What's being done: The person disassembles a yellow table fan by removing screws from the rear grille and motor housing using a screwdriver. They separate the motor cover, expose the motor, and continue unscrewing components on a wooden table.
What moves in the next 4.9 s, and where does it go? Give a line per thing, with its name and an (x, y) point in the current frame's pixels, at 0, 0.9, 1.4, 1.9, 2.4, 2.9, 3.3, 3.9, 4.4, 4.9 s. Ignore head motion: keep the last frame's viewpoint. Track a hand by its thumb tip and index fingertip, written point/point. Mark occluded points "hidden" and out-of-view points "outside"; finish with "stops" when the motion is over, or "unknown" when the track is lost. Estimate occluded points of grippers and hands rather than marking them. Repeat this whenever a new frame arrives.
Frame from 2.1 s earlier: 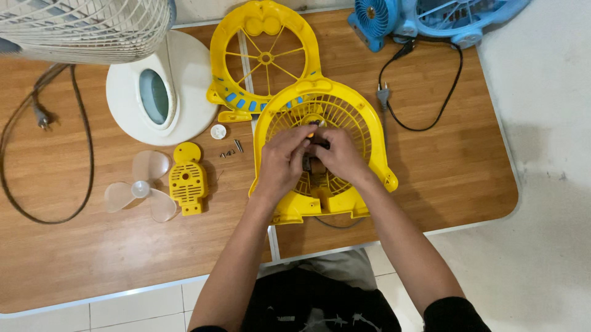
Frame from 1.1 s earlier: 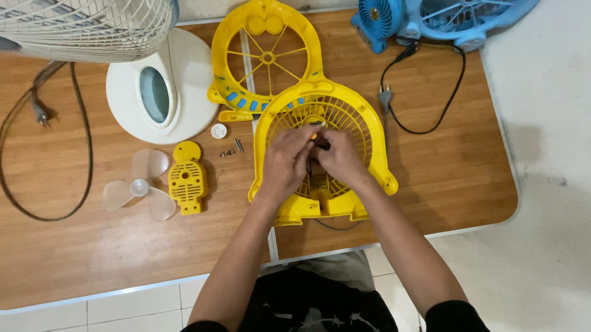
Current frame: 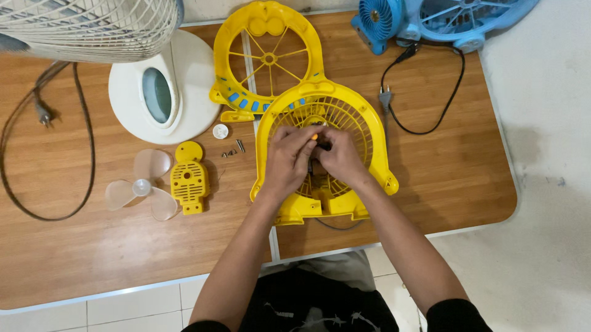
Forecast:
left hand: (315, 141)/(321, 126) (308, 141)/(314, 119) (320, 147)/(300, 131) (308, 139)/(307, 125) (307, 139)/(309, 121) (315, 143)/(300, 126) (308, 140)/(304, 128) (317, 145)/(311, 130) (309, 143)/(312, 123) (306, 143)/(312, 122)

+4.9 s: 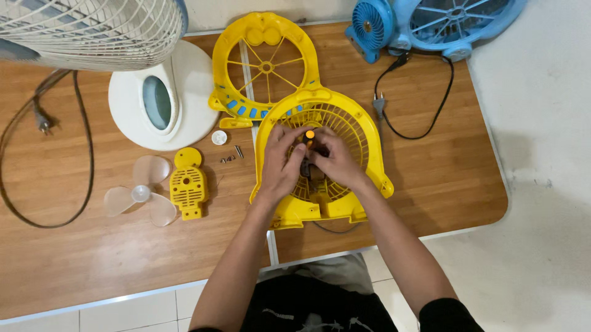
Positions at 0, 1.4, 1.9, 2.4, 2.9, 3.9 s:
black screwdriver with orange cap: (309, 136) (308, 142) (305, 138) (297, 138) (279, 130) (237, 162)
left hand: (303, 148)/(309, 127) (316, 152)/(299, 139) (309, 146)/(300, 132) (307, 143)/(292, 134) (288, 135)/(278, 127) (251, 170)/(241, 145)
right hand: (307, 154)/(303, 141) (310, 157)/(310, 142) (308, 155)/(309, 142) (307, 159)/(306, 147) (309, 152)/(306, 147) (248, 150)/(244, 126)

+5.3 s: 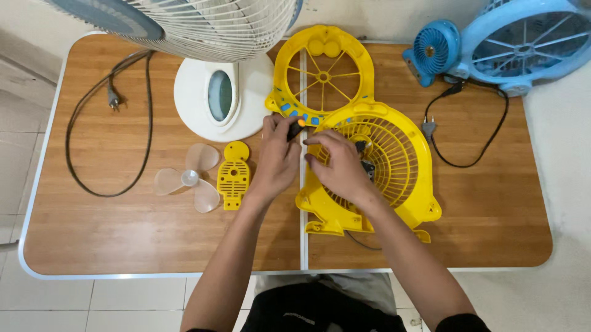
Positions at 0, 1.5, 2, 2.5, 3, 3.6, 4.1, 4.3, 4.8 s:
black screwdriver with orange cap: (296, 128) (397, 156) (398, 155) (397, 153) (391, 151) (405, 153) (394, 151) (397, 153) (400, 153)
left hand: (293, 142)/(298, 117) (393, 163)/(405, 145) (397, 158)/(406, 148) (394, 156)/(404, 145) (398, 159)/(396, 145) (398, 159)/(414, 139) (401, 161)/(397, 143) (402, 163)/(398, 145) (397, 160)/(408, 139)
right hand: (310, 158)/(308, 144) (391, 169)/(387, 159) (394, 165)/(389, 158) (396, 165)/(389, 158) (383, 164)/(389, 154) (398, 166)/(396, 146) (390, 165)/(394, 155) (392, 164)/(392, 154) (396, 169)/(391, 150)

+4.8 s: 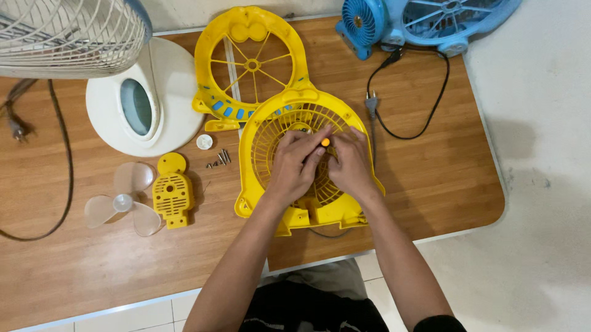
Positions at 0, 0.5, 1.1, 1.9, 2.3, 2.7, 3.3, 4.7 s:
left hand: (323, 151)/(329, 127) (322, 153)/(324, 135) (330, 151)/(323, 134) (324, 151)/(327, 134) (328, 153)/(323, 134) (326, 151)/(321, 130) (318, 152)/(316, 133) (326, 154)/(317, 137)
right hand: (332, 158)/(324, 139) (330, 156)/(328, 157) (327, 148)/(326, 139) (331, 153)/(323, 142) (323, 153)/(325, 141) (328, 152)/(325, 144) (317, 158)/(323, 146) (326, 154)/(325, 147)

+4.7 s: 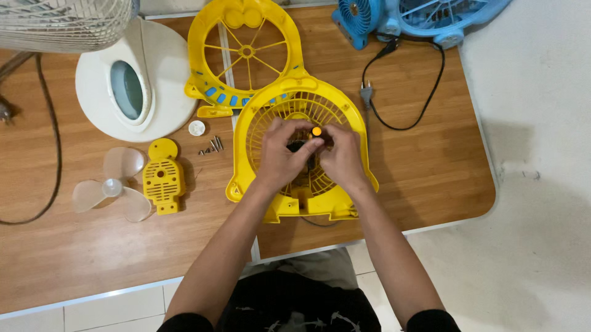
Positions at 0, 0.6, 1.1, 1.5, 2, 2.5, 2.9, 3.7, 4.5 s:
left hand: (320, 141)/(312, 124) (313, 139)/(316, 124) (323, 145)/(314, 127) (317, 142)/(324, 121) (324, 144)/(312, 126) (313, 137)/(318, 120) (322, 141)/(311, 125) (323, 145)/(312, 126) (325, 146)/(309, 130)
right hand: (320, 142)/(319, 135) (320, 144)/(314, 133) (318, 142)/(322, 139) (324, 143)/(318, 132) (322, 145)/(319, 133) (321, 145)/(311, 125) (318, 146)/(319, 134) (320, 146)/(318, 131) (319, 145)/(314, 132)

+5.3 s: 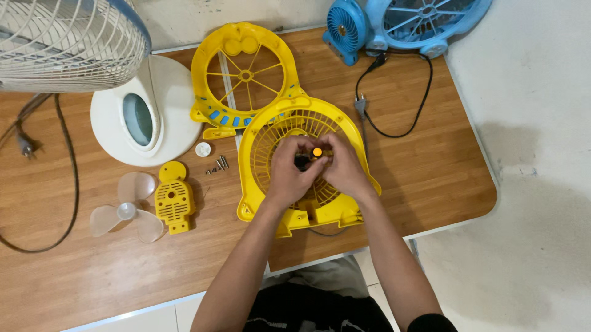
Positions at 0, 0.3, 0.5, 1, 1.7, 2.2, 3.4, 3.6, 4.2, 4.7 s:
black screwdriver with orange cap: (317, 153) (314, 146) (313, 145) (314, 147) (316, 146) (317, 142) (313, 145) (302, 147) (291, 140) hidden
left hand: (324, 161)/(310, 146) (322, 155)/(307, 143) (309, 154)/(314, 131) (321, 153)/(306, 143) (322, 155)/(306, 142) (315, 153)/(312, 138) (322, 156)/(310, 140) (316, 151)/(308, 142) (294, 149)/(288, 136) (287, 169)/(286, 158)
right hand: (320, 163)/(318, 144) (323, 158)/(316, 143) (323, 160)/(309, 141) (318, 159)/(317, 145) (319, 159)/(321, 144) (321, 153)/(322, 137) (323, 157)/(319, 146) (328, 158)/(318, 146) (316, 166)/(315, 157) (322, 170)/(316, 157)

